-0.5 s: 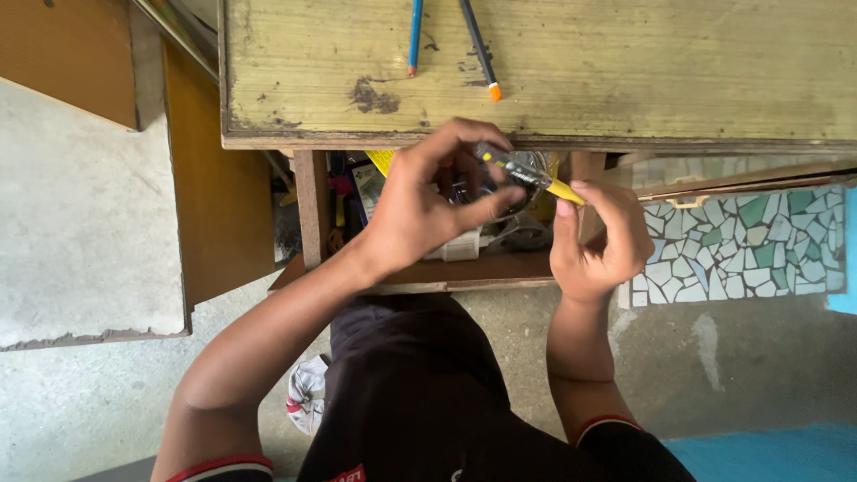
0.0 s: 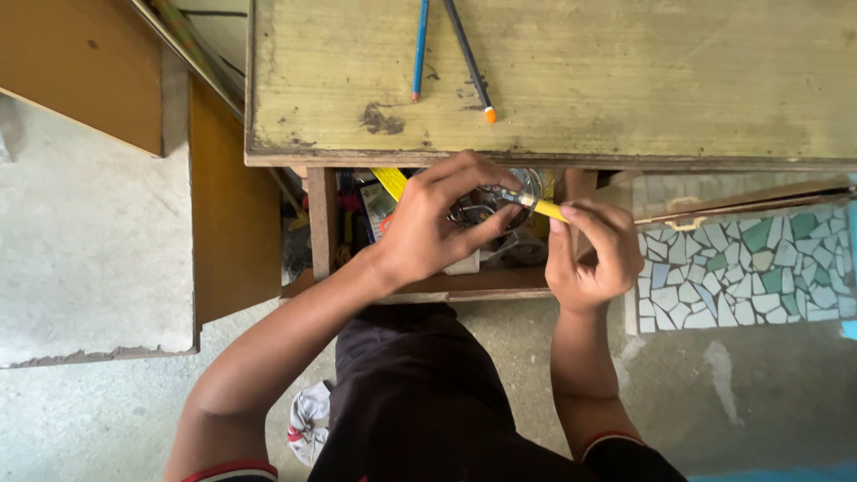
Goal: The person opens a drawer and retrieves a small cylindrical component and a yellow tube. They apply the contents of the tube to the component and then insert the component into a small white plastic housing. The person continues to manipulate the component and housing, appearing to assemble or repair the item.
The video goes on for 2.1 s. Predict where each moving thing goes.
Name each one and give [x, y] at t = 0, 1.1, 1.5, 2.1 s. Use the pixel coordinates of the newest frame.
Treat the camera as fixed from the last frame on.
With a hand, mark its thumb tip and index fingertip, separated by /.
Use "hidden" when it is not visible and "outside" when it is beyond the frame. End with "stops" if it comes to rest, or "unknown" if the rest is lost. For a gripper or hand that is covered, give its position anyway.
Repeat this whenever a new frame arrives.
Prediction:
pen-like tube with yellow cap: [526, 201] [523, 204] [514, 176] [477, 67]
left hand: [511, 216]/[513, 185] [508, 221]/[515, 193] [508, 192]/[500, 133] [468, 111]/[446, 104]
right hand: [556, 212]/[572, 209] [547, 208]/[555, 198] [533, 209]/[542, 185] [498, 48]/[493, 12]

